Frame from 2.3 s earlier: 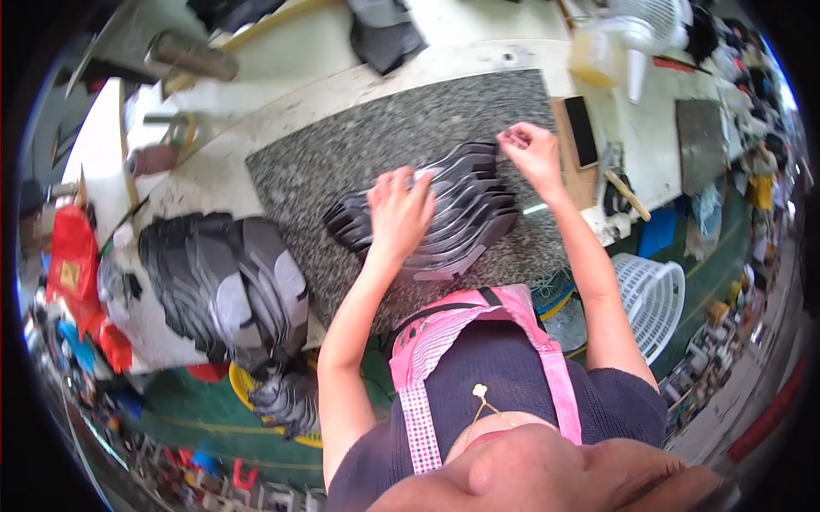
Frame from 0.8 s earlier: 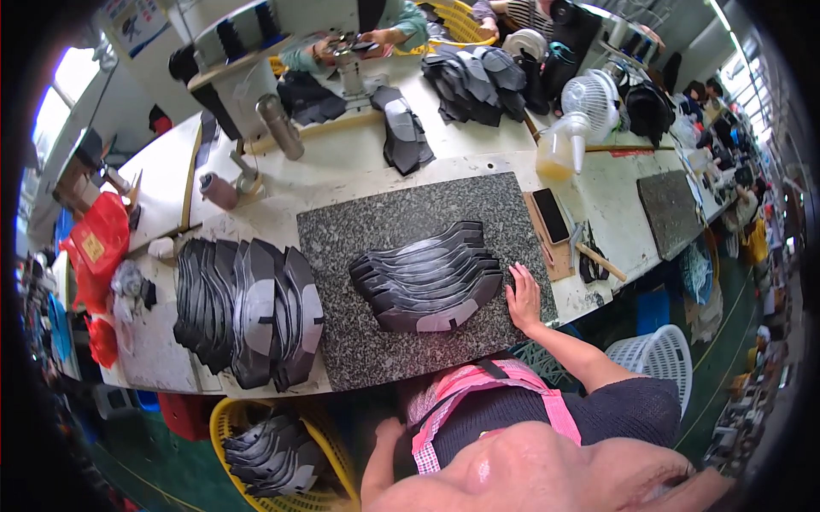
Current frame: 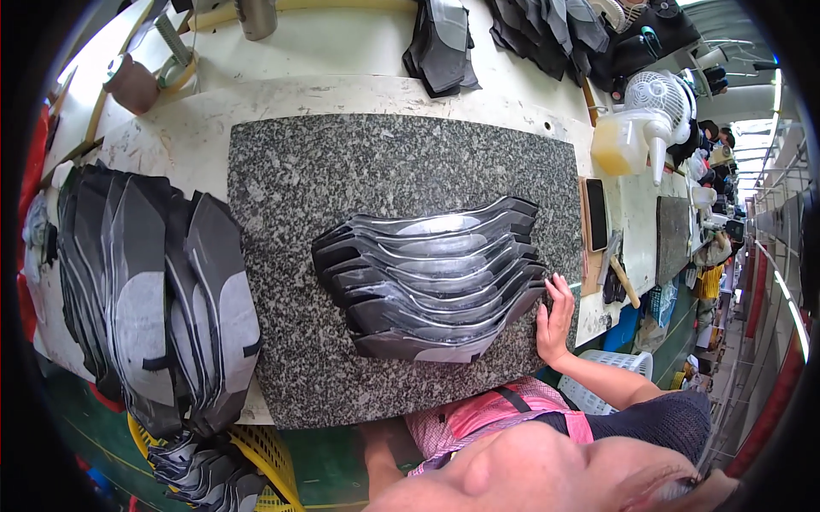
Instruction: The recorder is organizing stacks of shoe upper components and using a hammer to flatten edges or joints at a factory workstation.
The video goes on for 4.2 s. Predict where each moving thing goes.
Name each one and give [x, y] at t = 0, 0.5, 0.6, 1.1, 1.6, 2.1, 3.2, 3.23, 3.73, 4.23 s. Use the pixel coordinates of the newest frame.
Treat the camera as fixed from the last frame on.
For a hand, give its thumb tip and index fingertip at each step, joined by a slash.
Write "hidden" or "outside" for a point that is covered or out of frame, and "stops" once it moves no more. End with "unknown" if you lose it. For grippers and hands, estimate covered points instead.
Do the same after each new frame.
left hand: [408, 418]/[399, 412] [384, 408]/[374, 399] [382, 393]/[373, 382] [380, 339]/[371, 325] [376, 305]/[366, 290] [364, 310]/[350, 294] [371, 410]/[368, 409] [370, 410]/[368, 409] [365, 401]/[365, 400] unknown
right hand: [544, 308]/[552, 281] [544, 315]/[551, 290] [539, 316]/[545, 291] [535, 316]/[540, 293] [542, 306]/[541, 291] [454, 362]/[454, 355] [459, 392]/[464, 388] [458, 392]/[463, 388] [519, 398]/[508, 402] [623, 499]/[608, 468]

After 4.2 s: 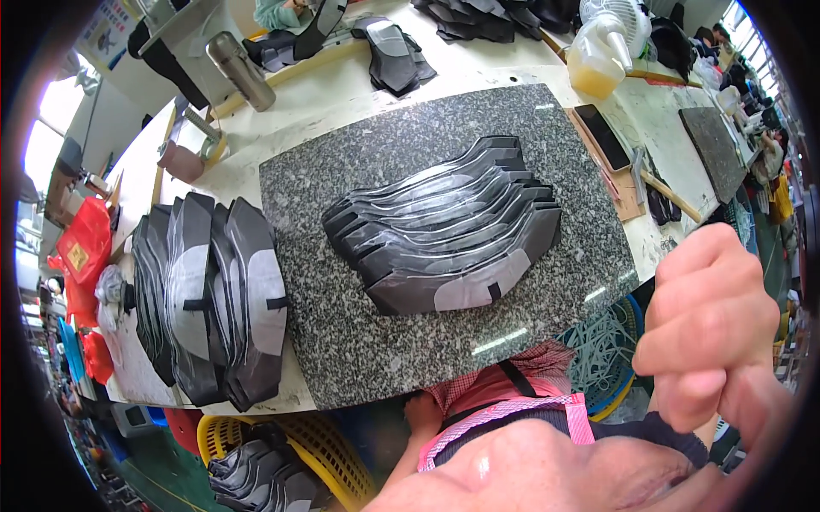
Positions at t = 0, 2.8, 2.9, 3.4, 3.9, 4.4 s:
small fanned stack of gray shoe uppers: [445, 228] [484, 135] [484, 134] [470, 141] stops
large stack of gray shoe uppers: [210, 297] [210, 297] [210, 297] [210, 297] [217, 307] [216, 314]
right hand: [682, 386]/[651, 351] [485, 188]/[467, 166] [487, 187]/[471, 162] [281, 232]/[273, 178] [219, 266]/[252, 198] [212, 269]/[248, 235]

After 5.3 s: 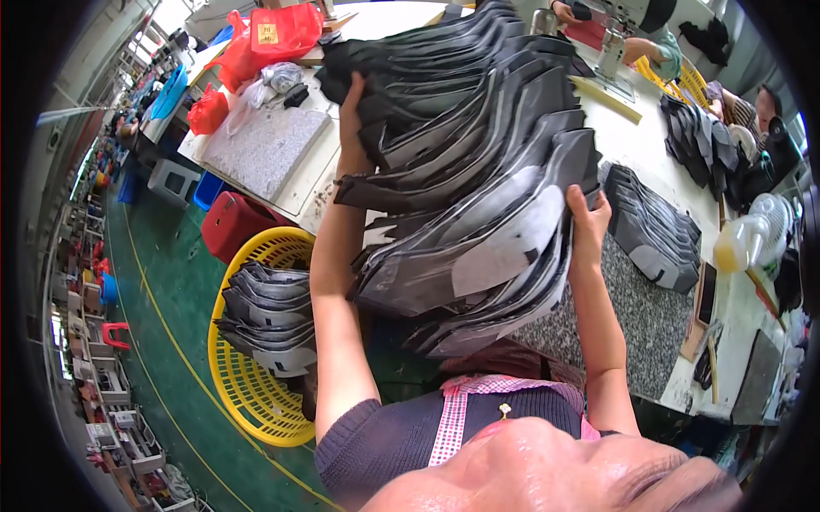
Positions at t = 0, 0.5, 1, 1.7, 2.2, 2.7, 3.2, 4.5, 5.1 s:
large stack of gray shoe uppers: [461, 179] [595, 224] [570, 201] [636, 210] [634, 184] [649, 191] [639, 212] stops
wooden-handled hammer: [712, 358] [712, 358] [712, 358] [712, 358] [712, 358] [712, 358] [712, 358] [712, 358] [718, 340]
single gray shoe upper: hidden hidden hidden hidden hidden [618, 267] [590, 337] [575, 344] [574, 352]
left hand: [351, 76]/[370, 73] [545, 85]/[581, 103] [531, 114]/[521, 110] [580, 288]/[634, 267] [586, 263]/[636, 228] [623, 242]/[637, 234] [619, 247]/[634, 237] [603, 374]/[611, 341] [603, 362]/[612, 347]
right hand: [568, 184]/[571, 178] [676, 272]/[681, 265] [663, 263]/[659, 269] [688, 278]/[719, 274] [650, 222]/[664, 192] [611, 277]/[638, 253] [578, 355]/[588, 336] [699, 361]/[713, 354] [704, 351]/[712, 347]

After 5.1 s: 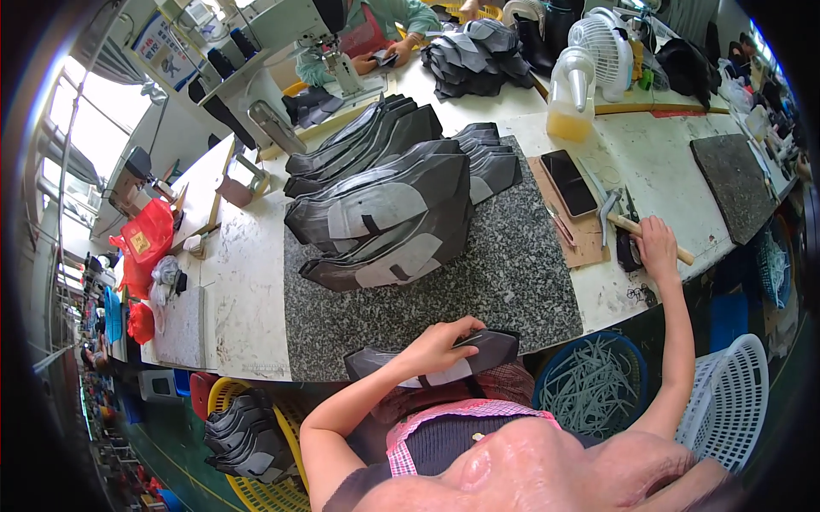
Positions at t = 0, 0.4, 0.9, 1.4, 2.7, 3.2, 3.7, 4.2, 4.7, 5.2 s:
wooden-handled hammer: [628, 225] [639, 265] [527, 349] [522, 333] [509, 343] [515, 332] [517, 342] [499, 341] [522, 331] [530, 330]
single gray shoe upper: [436, 362] [444, 377] [446, 374] [444, 373] [445, 376] [439, 370] [438, 375] [439, 381] [463, 376] [469, 372]
left hand: [479, 352]/[482, 332] [485, 366]/[488, 346] [486, 350]/[491, 331] [487, 339]/[492, 334] [480, 350]/[486, 340] [476, 357]/[483, 349] [467, 363]/[481, 350] [459, 367]/[469, 357] [473, 357]/[486, 347] [472, 359]/[482, 345]
right hand: [638, 240]/[644, 229] [637, 277]/[636, 263] [535, 374]/[536, 369] [537, 357]/[541, 359] [528, 364]/[531, 364] [536, 366]/[536, 355] [533, 368]/[531, 362] [524, 369]/[528, 364] [539, 360]/[543, 354] [538, 362]/[545, 351]

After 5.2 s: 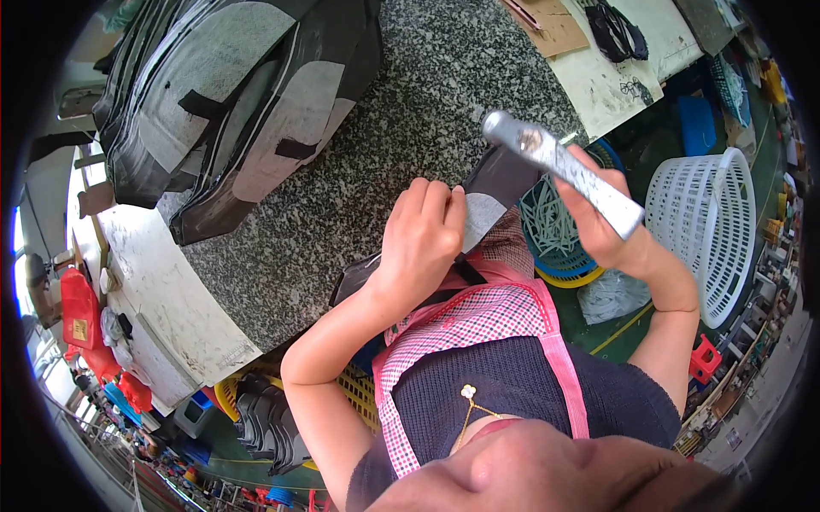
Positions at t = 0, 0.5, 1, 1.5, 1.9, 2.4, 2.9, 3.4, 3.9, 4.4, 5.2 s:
wooden-handled hammer: [564, 166] [516, 191] [539, 161] [529, 157] [530, 163] [529, 168] [530, 170] [521, 180] [514, 167] [491, 215] [478, 212]
single gray shoe upper: [455, 237] [447, 246] [450, 238] [464, 210] [462, 215] [460, 213] [462, 215] [469, 215] [462, 217] [466, 221] [462, 227]
left hand: [451, 216]/[457, 193] [443, 221]/[441, 206] [435, 220]/[446, 204] [452, 196]/[451, 173] [449, 208]/[453, 182] [449, 205]/[449, 181] [444, 206]/[451, 182] [442, 216]/[452, 185] [427, 227]/[428, 206] [423, 236]/[425, 215] [409, 260]/[409, 244]
right hand: [552, 199]/[556, 182] [532, 213]/[534, 201] [544, 188]/[544, 179] [533, 180]/[531, 176] [533, 182]/[532, 176] [529, 187]/[537, 183] [532, 189]/[533, 184] [534, 192]/[527, 178] [524, 183]/[522, 180] [508, 221]/[495, 201] [490, 234]/[492, 218]

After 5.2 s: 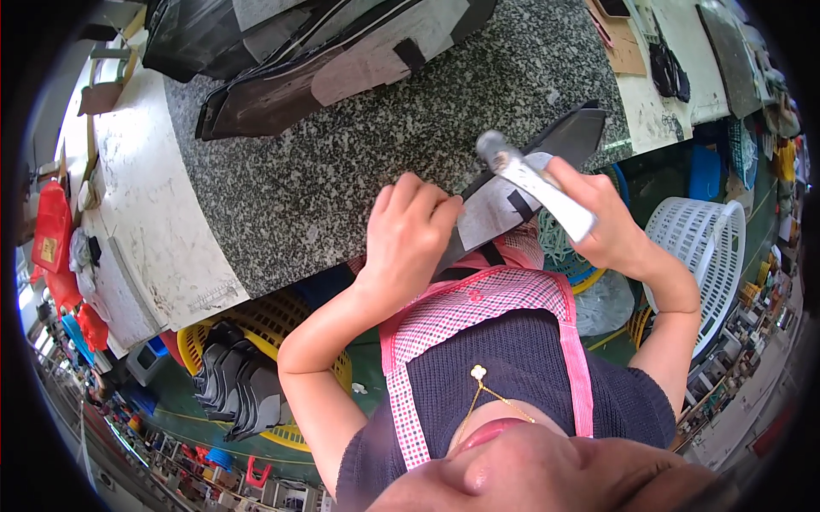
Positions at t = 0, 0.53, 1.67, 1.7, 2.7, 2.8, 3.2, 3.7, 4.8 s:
wooden-handled hammer: [537, 186] [541, 190] [533, 186] [537, 191] [511, 216] [501, 209] [500, 206] [663, 94] outside
single gray shoe upper: [512, 198] [542, 169] [533, 176] [532, 176] [536, 172] [533, 169] [534, 162] [250, 229] [125, 333]
left hand: [449, 220]/[455, 203] [474, 186]/[477, 169] [440, 214]/[447, 192] [440, 216]/[447, 197] [436, 227]/[435, 209] [436, 229]/[436, 210] [480, 248]/[491, 216] [221, 328]/[209, 327] outside
right hand: [545, 209]/[548, 195] [563, 206]/[559, 186] [536, 217]/[534, 194] [538, 218]/[532, 191] [518, 231]/[522, 211] [517, 228]/[520, 207] [510, 221]/[515, 206] [670, 111]/[632, 129] outside

